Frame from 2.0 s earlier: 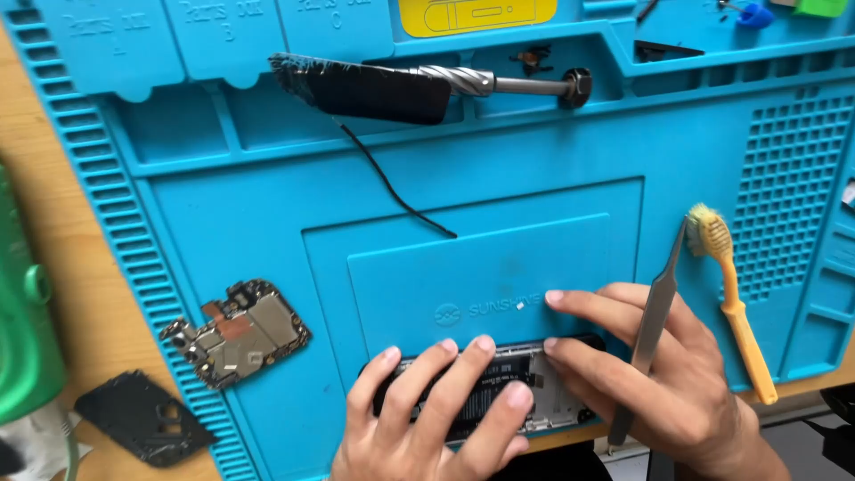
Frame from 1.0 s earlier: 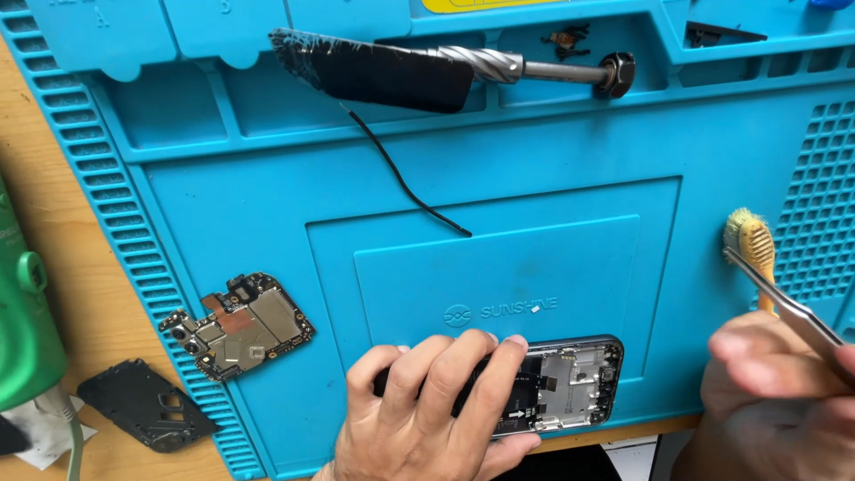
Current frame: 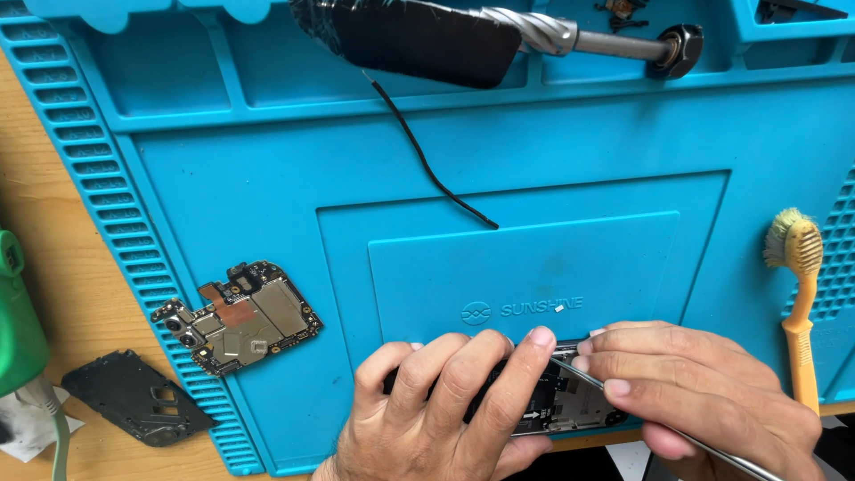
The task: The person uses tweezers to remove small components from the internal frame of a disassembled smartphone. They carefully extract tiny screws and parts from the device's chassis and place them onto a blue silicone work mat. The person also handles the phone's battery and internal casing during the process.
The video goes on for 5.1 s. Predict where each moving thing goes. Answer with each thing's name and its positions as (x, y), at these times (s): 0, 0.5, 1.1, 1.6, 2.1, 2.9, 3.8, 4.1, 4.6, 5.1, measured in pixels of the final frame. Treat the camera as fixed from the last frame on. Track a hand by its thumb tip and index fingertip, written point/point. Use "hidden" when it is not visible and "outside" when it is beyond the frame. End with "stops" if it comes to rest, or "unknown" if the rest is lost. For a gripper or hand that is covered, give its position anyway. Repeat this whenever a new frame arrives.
metal tweezers: (675, 428) (670, 426) (672, 431) (670, 431) (652, 431) (640, 431) (614, 438) (620, 436) (595, 439) (661, 440)
left hand: (551, 455)/(540, 332) (557, 454)/(543, 331) (560, 455)/(546, 333) (561, 456)/(547, 333) (563, 455)/(536, 346) (559, 455)/(539, 346) (557, 436)/(543, 348) (556, 442)/(540, 351) (559, 452)/(526, 344) (558, 456)/(517, 356)
right hand: (655, 435)/(604, 385) (646, 428)/(600, 378) (650, 438)/(601, 383) (639, 432)/(600, 384) (639, 445)/(606, 388) (634, 454)/(607, 394) (610, 464)/(600, 409) (607, 463)/(587, 393) (585, 468)/(576, 411) (634, 435)/(596, 383)

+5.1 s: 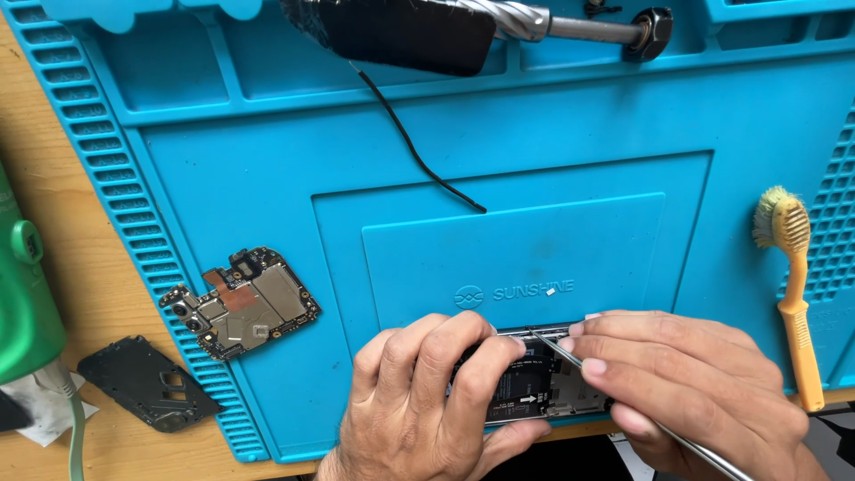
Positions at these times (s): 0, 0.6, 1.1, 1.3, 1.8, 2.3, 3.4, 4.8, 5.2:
metal tweezers: (644, 414) (625, 418) (595, 428) (621, 459) (633, 469) (639, 480) (657, 465) (660, 461) (600, 459)
left hand: (542, 431)/(505, 338) (541, 428)/(506, 342) (490, 326)/(475, 339) (493, 302)/(483, 358) (514, 300)/(480, 364) (477, 294)/(485, 325) (503, 295)/(483, 324) (521, 313)/(486, 314) (475, 291)/(483, 322)
right hand: (618, 410)/(582, 362) (603, 431)/(575, 375) (576, 446)/(563, 395) (574, 439)/(562, 387) (582, 444)/(573, 392) (586, 447)/(569, 390) (606, 442)/(583, 388) (602, 431)/(575, 379) (567, 450)/(560, 401)

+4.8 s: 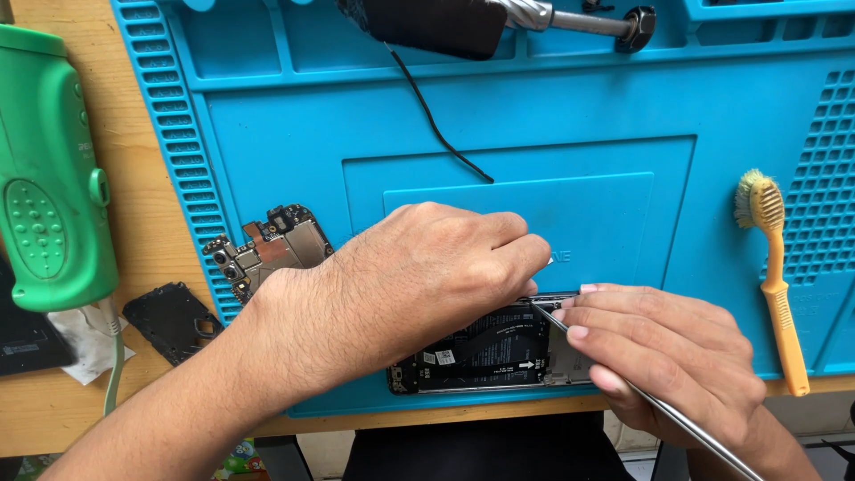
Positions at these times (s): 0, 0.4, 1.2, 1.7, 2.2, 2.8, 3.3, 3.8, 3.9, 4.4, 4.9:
metal tweezers: (644, 395) (592, 397) (616, 398) (627, 404) (656, 392) (640, 399) (678, 388) (656, 392) (612, 394) (619, 398) (702, 389)
left hand: (526, 279)/(495, 277) (485, 259)/(492, 284) (490, 250)/(487, 293) (519, 270)/(493, 317) (486, 251)/(492, 288) (490, 259)/(500, 282) (515, 253)/(511, 272) (549, 268)/(518, 270) (499, 253)/(513, 272) (500, 254)/(511, 276) (543, 250)/(505, 277)
right hand: (594, 370)/(573, 331) (563, 389)/(559, 350) (575, 381)/(563, 338) (580, 382)/(568, 339) (608, 366)/(589, 331) (596, 373)/(582, 331) (646, 367)/(616, 332) (612, 374)/(593, 330) (586, 391)/(582, 348) (590, 383)/(582, 345) (674, 361)/(648, 339)

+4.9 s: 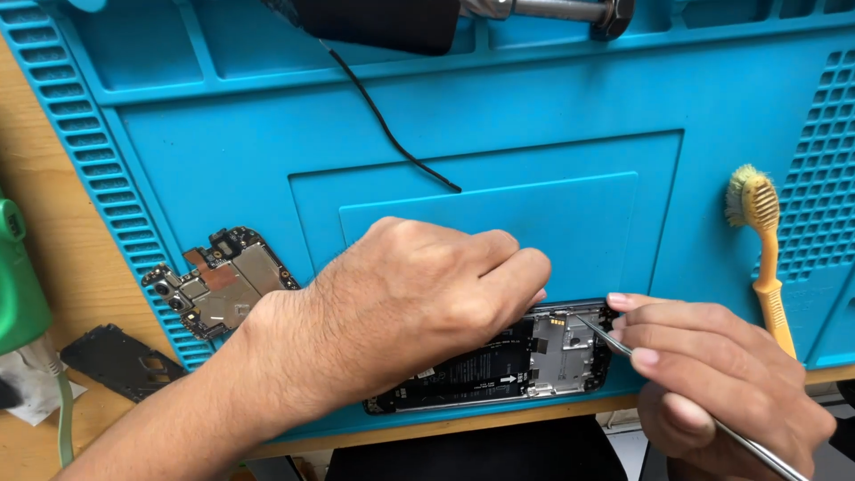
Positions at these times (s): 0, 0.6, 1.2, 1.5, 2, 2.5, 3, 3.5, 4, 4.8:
metal tweezers: (697, 412) (681, 405) (661, 408) (679, 394) (698, 379) (698, 379) (626, 406) (718, 397) (814, 399) (765, 426)
left hand: (523, 260)/(482, 292) (529, 273)/(490, 287) (523, 277)/(488, 290) (495, 269)/(490, 291) (493, 261)/(488, 284) (519, 271)/(492, 286) (489, 269)/(494, 287) (490, 266)/(495, 321) (569, 332)/(572, 341) (608, 358)/(588, 351)
right hand: (666, 381)/(639, 353) (640, 387)/(616, 346) (619, 396)/(593, 343) (628, 371)/(599, 337) (645, 358)/(607, 326) (644, 359)/(603, 326) (597, 415)/(589, 362) (649, 366)/(612, 332) (786, 399)/(711, 326) (677, 384)/(646, 343)

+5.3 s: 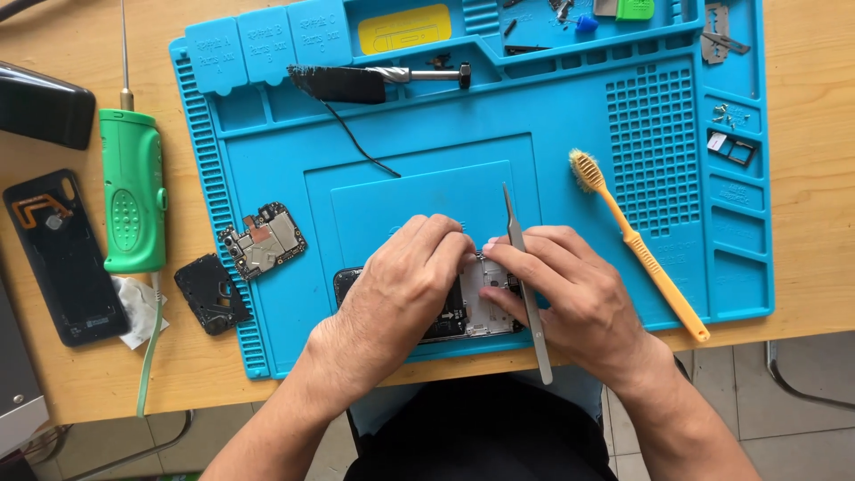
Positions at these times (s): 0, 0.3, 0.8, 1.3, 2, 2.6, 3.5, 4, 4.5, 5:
metal tweezers: (526, 283) (522, 281) (521, 278) (517, 281) (518, 279) (509, 262) (486, 259) (491, 249) (515, 248) (546, 288)
left hand: (453, 245)/(458, 259) (462, 248)/(459, 260) (458, 250)/(460, 256) (459, 249)/(458, 255) (462, 250)/(458, 256) (457, 253)/(450, 257) (421, 313)/(431, 253) (425, 310)/(434, 252) (436, 313)/(431, 249) (409, 312)/(404, 289)
right hand: (485, 288)/(487, 248) (482, 288)/(487, 252) (479, 290)/(488, 250) (477, 287)/(487, 250) (476, 284)/(486, 249) (478, 258)/(481, 252) (474, 252)/(466, 241) (471, 247)/(479, 243) (494, 251)/(501, 245) (505, 277)/(511, 270)

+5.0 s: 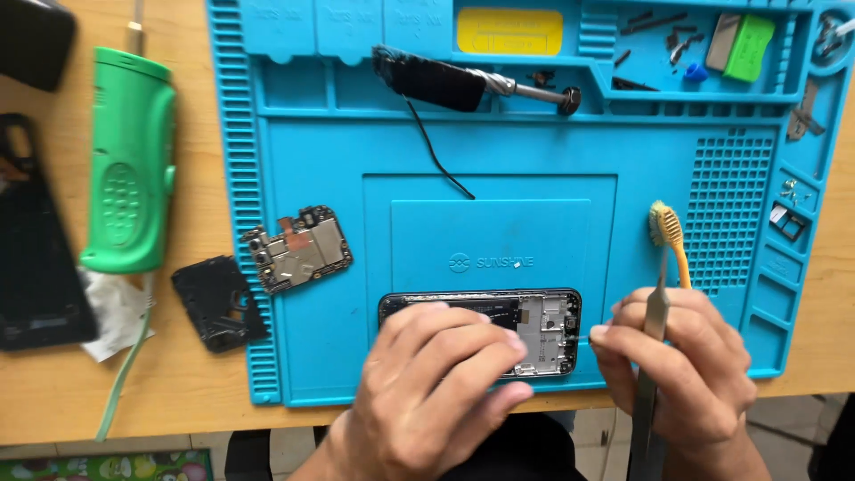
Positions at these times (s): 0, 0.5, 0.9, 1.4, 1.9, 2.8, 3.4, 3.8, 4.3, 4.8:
metal tweezers: (651, 358) (688, 343) (618, 336) (599, 311) (561, 332) (544, 336) (568, 357) (575, 346) (571, 341) (568, 345)
left hand: (528, 382)/(516, 351) (426, 239)/(430, 246) (436, 280)/(452, 248) (453, 278)/(461, 270) (449, 279)/(462, 271) (451, 278)/(463, 273) (470, 271)/(468, 282) (469, 248)/(458, 297) (465, 235)/(455, 282) (463, 234)/(458, 276)
right hand: (598, 337)/(605, 329) (655, 328)/(662, 257) (550, 310)/(535, 292) (531, 298)/(527, 296) (532, 336)/(522, 312) (514, 336)/(511, 314) (519, 330)/(515, 308) (534, 331)/(523, 306) (528, 322)/(524, 303) (528, 330)/(523, 309)

